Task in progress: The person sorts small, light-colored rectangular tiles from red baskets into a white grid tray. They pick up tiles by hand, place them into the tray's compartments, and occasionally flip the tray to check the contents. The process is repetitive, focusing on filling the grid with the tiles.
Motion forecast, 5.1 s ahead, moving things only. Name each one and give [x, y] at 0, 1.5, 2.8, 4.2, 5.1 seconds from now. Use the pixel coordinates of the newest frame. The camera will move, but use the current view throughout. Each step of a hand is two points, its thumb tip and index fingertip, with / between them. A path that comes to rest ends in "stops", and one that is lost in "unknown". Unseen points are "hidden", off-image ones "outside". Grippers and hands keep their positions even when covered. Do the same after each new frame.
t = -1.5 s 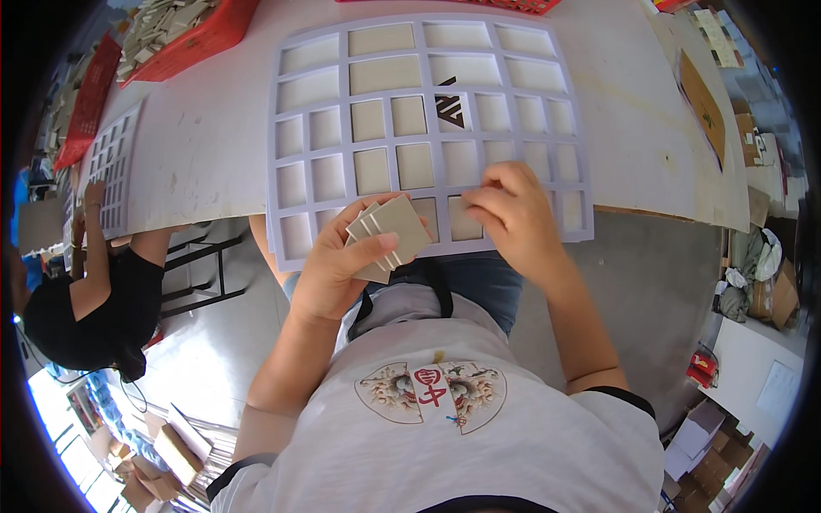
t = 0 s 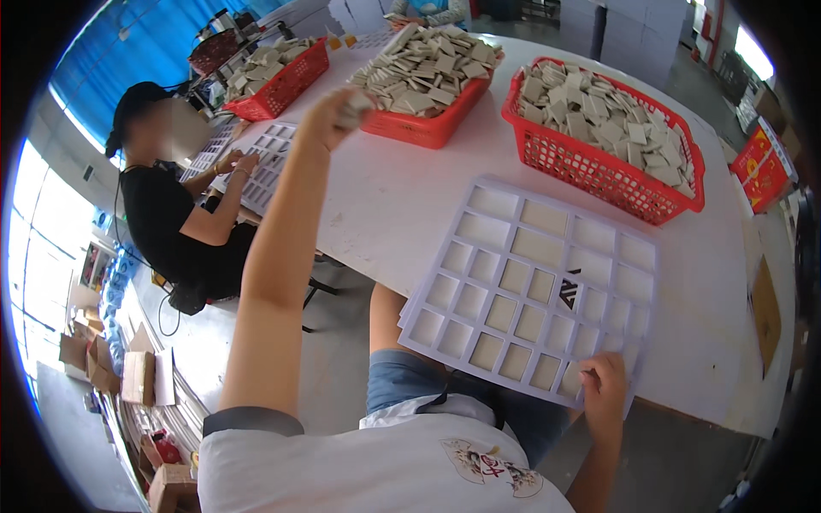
stack of beige tiles: [353, 109] [558, 362] [533, 346] [428, 249] [423, 230]
left hand: [350, 89]/[357, 88] [561, 365]/[567, 352] [544, 348]/[554, 326] [431, 240]/[443, 215] [428, 223]/[434, 196]
right hand: [582, 380]/[585, 368] [594, 405]/[597, 386] [608, 411]/[618, 398] [659, 340]/[643, 320] [659, 350]/[655, 337]

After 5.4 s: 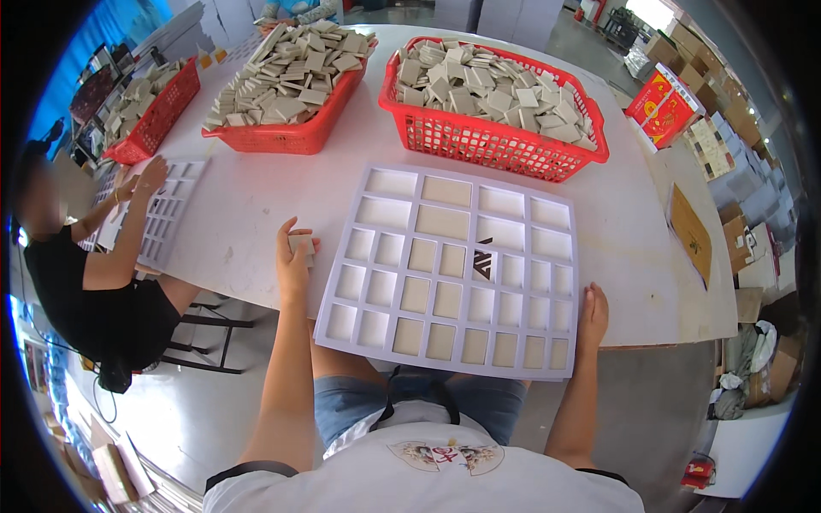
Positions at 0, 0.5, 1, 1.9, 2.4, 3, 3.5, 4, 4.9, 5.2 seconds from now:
stack of beige tiles: [301, 249] [300, 248] [304, 246] [304, 247] [305, 246] [306, 247] [304, 247] [302, 248] [226, 184] [229, 180]
red basket of large tiles: [150, 113] [150, 113] [150, 113] [150, 113] [150, 113] hidden hidden hidden [309, 97] [297, 96]
left hand: [301, 245]/[295, 221] [301, 241]/[294, 221] [301, 242]/[297, 221] [302, 242]/[298, 220] [305, 243]/[300, 221] [305, 242]/[300, 222] [304, 241]/[298, 222] [302, 243]/[297, 223] [205, 163]/[221, 162] [214, 152]/[224, 156]
right hand: [592, 294]/[589, 290] [588, 297]/[588, 292] [588, 298]/[589, 292] [588, 297]/[589, 292] [588, 298]/[590, 292] [588, 300]/[589, 294] [587, 301]/[588, 295] [587, 301]/[588, 296] [608, 276]/[602, 273] [615, 154]/[607, 160]

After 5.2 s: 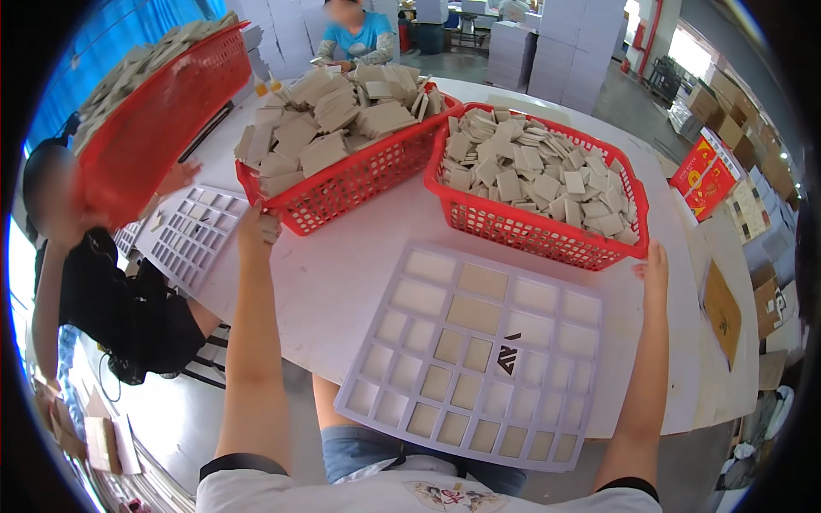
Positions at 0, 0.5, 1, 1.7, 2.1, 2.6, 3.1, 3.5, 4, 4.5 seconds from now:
stack of beige tiles: [268, 228] [336, 228] [384, 221] [390, 232] [295, 297] [290, 302] stops
left hand: [256, 199]/[265, 203] [329, 196]/[335, 204] [377, 188]/[385, 197] [389, 199]/[392, 210] [292, 289]/[291, 276] [294, 300]/[286, 284] [294, 302]/[286, 284] [294, 300]/[286, 283] [291, 304]/[283, 283] [286, 298]/[284, 286]
right hand: [653, 238]/[645, 242] [643, 243]/[642, 233] [645, 240]/[644, 231] [659, 242]/[647, 242] [648, 348]/[642, 348] [628, 355]/[630, 350] stops

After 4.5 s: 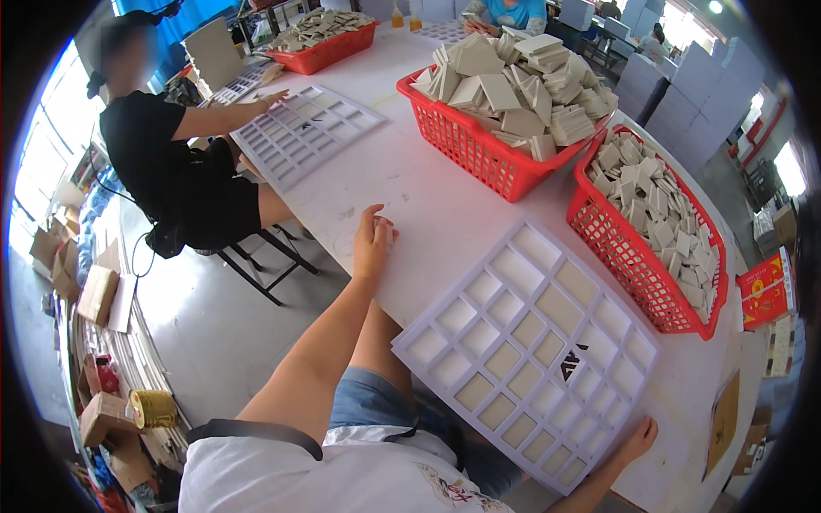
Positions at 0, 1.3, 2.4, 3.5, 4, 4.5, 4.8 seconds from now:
white grid tray: [305, 132] [349, 169] [522, 354] stops
stack of beige tiles: [382, 231] [306, 255] [473, 450] [446, 372] [449, 392] [444, 398] [445, 397]
left hand: [383, 221]/[384, 208] [308, 225]/[309, 233] [483, 451]/[502, 420] [442, 374]/[452, 356] [443, 393]/[452, 376] [423, 400]/[444, 397] [458, 324]/[470, 276]
right hand: [648, 419]/[650, 418] [414, 267]/[425, 252] [542, 455]/[557, 425] [475, 422]/[483, 415] [483, 408]/[493, 397] [668, 252]/[678, 245] [682, 244]/[693, 241]

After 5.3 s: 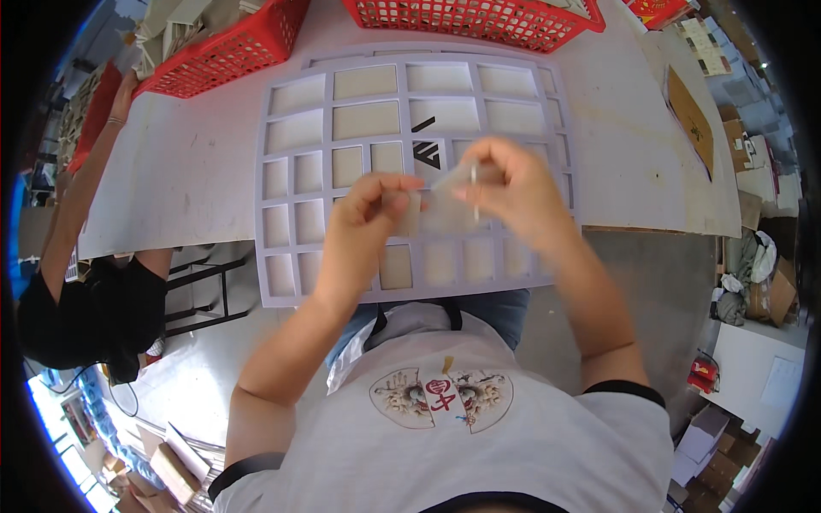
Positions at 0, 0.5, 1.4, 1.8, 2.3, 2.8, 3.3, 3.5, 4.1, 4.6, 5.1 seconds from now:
handful of beige tiles: [455, 203] [490, 241] [521, 242] [513, 255] [555, 232] [550, 244] [546, 256] stops
left hand: [411, 199]/[418, 188] [439, 253]/[438, 244] [460, 297]/[480, 250] [462, 294]/[479, 253] [491, 292]/[522, 257] [489, 294]/[511, 269] [436, 302]/[461, 265] [429, 299]/[452, 264] stops
right hand: [459, 194]/[464, 171] [489, 249]/[492, 231] [532, 241]/[519, 221] [534, 255]/[518, 246] [549, 231]/[555, 220] [547, 227]/[556, 217] [559, 258]/[558, 247] [555, 259]/[554, 247] [542, 282]/[548, 271] [559, 261]/[562, 251] [543, 276]/[545, 261]

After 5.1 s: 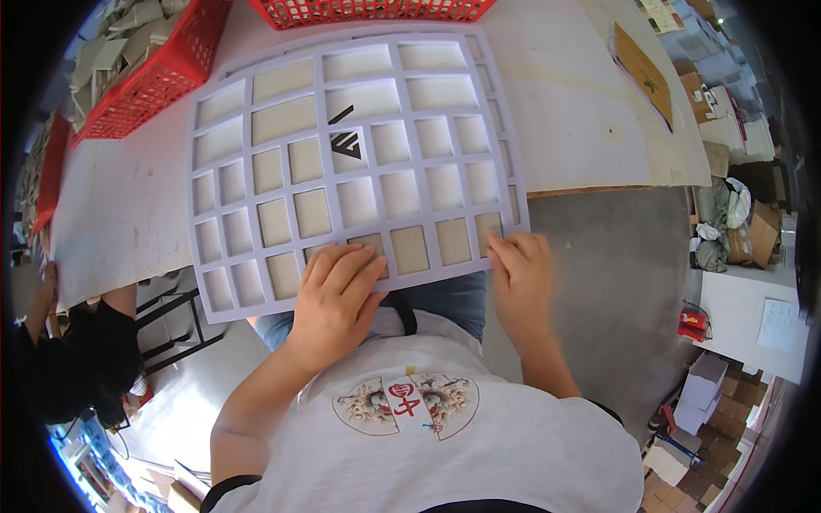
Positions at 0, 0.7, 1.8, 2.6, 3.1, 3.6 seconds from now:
stack of white grid trays: [502, 128] [502, 128] [364, 154] [366, 15] [374, 24] [611, 27]
white grid tray: [340, 164] [340, 161] [360, 145] [375, 46] [381, 68] [528, 69]
left hand: [374, 294]/[382, 260] [194, 232]/[193, 206] [201, 195]/[222, 182] [177, 122]/[187, 100] [203, 139]/[209, 127] [226, 54]/[256, 42]
right hand: [493, 255]/[493, 239] [494, 192]/[509, 156] [523, 146]/[505, 137] [520, 106]/[522, 63] [518, 121]/[516, 86] [636, 208]/[636, 165]

